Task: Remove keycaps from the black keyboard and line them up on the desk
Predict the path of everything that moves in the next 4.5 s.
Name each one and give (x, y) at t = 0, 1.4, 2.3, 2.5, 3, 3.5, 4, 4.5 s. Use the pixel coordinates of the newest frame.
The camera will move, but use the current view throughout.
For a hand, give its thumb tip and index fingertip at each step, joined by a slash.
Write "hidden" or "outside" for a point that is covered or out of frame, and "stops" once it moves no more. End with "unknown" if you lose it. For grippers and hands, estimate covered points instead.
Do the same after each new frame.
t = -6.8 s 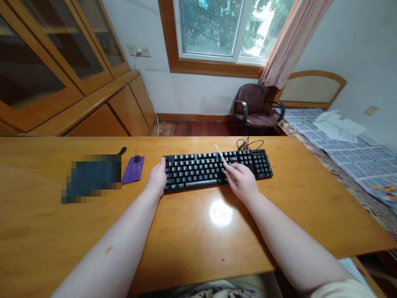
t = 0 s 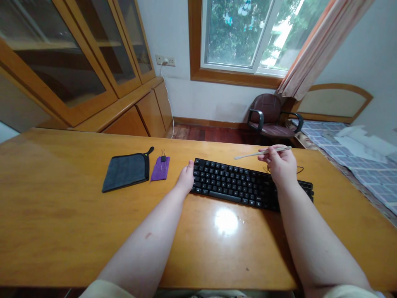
cream toothbrush: (263, 153) (293, 170) (276, 171) (284, 170) (309, 173) (312, 173) (300, 174) (318, 173)
right hand: (267, 148)/(268, 150) (305, 170)/(300, 170) (288, 168)/(287, 170) (295, 167)/(293, 170) (322, 170)/(319, 174) (328, 171)/(325, 175) (320, 170)/(318, 174) (338, 172)/(330, 173)

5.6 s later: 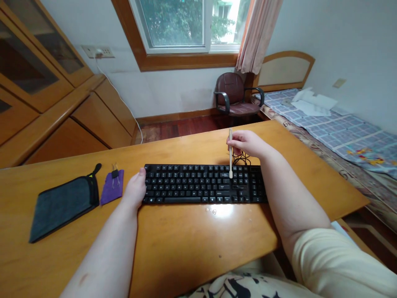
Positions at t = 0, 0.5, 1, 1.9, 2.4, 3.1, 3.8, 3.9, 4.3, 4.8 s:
cream toothbrush: (231, 153) (231, 154) (255, 125) (268, 199) (257, 218) (270, 215) (269, 215) (271, 221) (273, 232) (272, 228)
right hand: (227, 144)/(231, 145) (228, 141)/(231, 144) (262, 114)/(257, 119) (270, 207)/(265, 204) (256, 227)/(250, 223) (275, 225)/(266, 222) (271, 222)/(264, 223) (272, 227)/(267, 232) (270, 231)/(266, 236) (273, 233)/(268, 238)

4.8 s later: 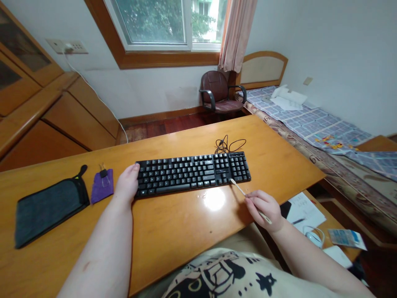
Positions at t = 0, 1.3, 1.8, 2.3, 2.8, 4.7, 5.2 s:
black keyboard: (197, 174) (182, 164) (184, 164) (184, 164) hidden (182, 165) (184, 163)
cream toothbrush: (250, 200) (205, 161) (214, 173) (217, 164) (224, 160) (240, 152) (237, 141)
left hand: (138, 166)/(141, 166) (123, 167)/(126, 169) stops
right hand: (251, 204)/(247, 208) (205, 167)/(202, 168) (210, 171)/(215, 180) (218, 161)/(218, 166) (221, 153)/(222, 162) (247, 138)/(243, 150) (242, 140)/(237, 143)

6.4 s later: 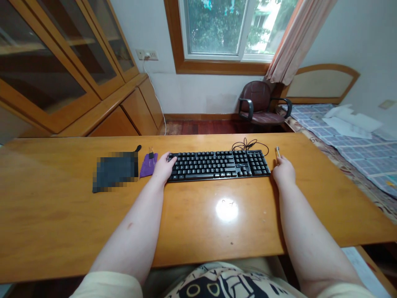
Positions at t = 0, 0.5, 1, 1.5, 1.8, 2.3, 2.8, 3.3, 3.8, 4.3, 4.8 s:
black keyboard: (219, 165) (220, 166) (223, 168) (228, 177) (228, 177) (228, 177) (229, 177) (215, 184) stops
cream toothbrush: (279, 158) (280, 158) (286, 154) stops
purple cloth: (148, 166) (148, 166) (148, 166) (148, 166) (148, 166) (161, 160) (161, 159) (155, 165) stops
black wire keycap puller: (151, 156) (151, 156) (151, 156) (151, 156) (151, 156) (160, 155) stops
black keyboard cable: (249, 146) (249, 146) (249, 146) (249, 146) (249, 146) (249, 146) (249, 146) (249, 146) (249, 146) (255, 157) (258, 160)
left hand: (176, 158)/(172, 152) (181, 161)/(174, 151) (179, 159)/(179, 154) (177, 161)/(181, 160) (163, 161)/(157, 158) (158, 163)/(161, 160) (164, 159)/(161, 155) (209, 190)/(207, 167) (205, 204)/(212, 172) (205, 200)/(215, 173) (204, 203)/(213, 174)
right hand: (277, 166)/(275, 158) (277, 166)/(273, 160) (265, 159)/(268, 155) (268, 160)/(276, 161) (266, 159)/(270, 157) (264, 159)/(265, 158) (270, 159)/(278, 153) (258, 164)/(258, 170) (256, 164)/(256, 157) (252, 166)/(249, 161) (260, 162)/(262, 162)

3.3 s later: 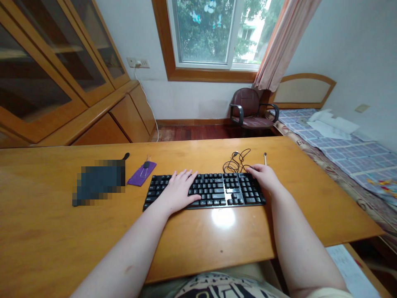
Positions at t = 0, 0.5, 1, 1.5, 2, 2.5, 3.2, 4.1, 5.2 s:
black keyboard: (206, 190) (204, 192) (206, 190) (205, 192) (202, 196) stops
black keyboard cable: (237, 163) (237, 163) (240, 162) (241, 165) (241, 170) (238, 169) (237, 173) (233, 168) (236, 167)
left hand: (200, 196)/(197, 173) (195, 212)/(203, 178) (196, 208)/(205, 179) (194, 211)/(203, 180) (188, 212)/(200, 183) (189, 215)/(199, 183) (237, 201)/(236, 180) (226, 174)/(226, 177) (220, 159)/(215, 153)
right hand: (247, 168)/(248, 174) (245, 168)/(245, 162) (241, 170)/(238, 166) (249, 166)/(251, 166) (252, 171)/(251, 175) (247, 168)/(245, 167) (240, 173)/(238, 175) (244, 171)/(241, 172) (280, 161)/(261, 160)

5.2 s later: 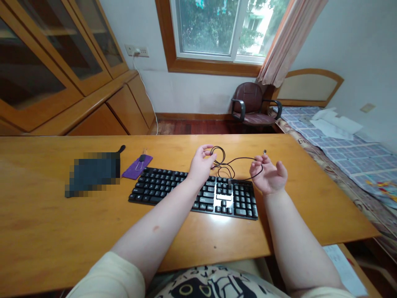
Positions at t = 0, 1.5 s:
black keyboard cable: (228, 164) (238, 169)
left hand: (217, 155)/(212, 148) (219, 173)/(217, 160)

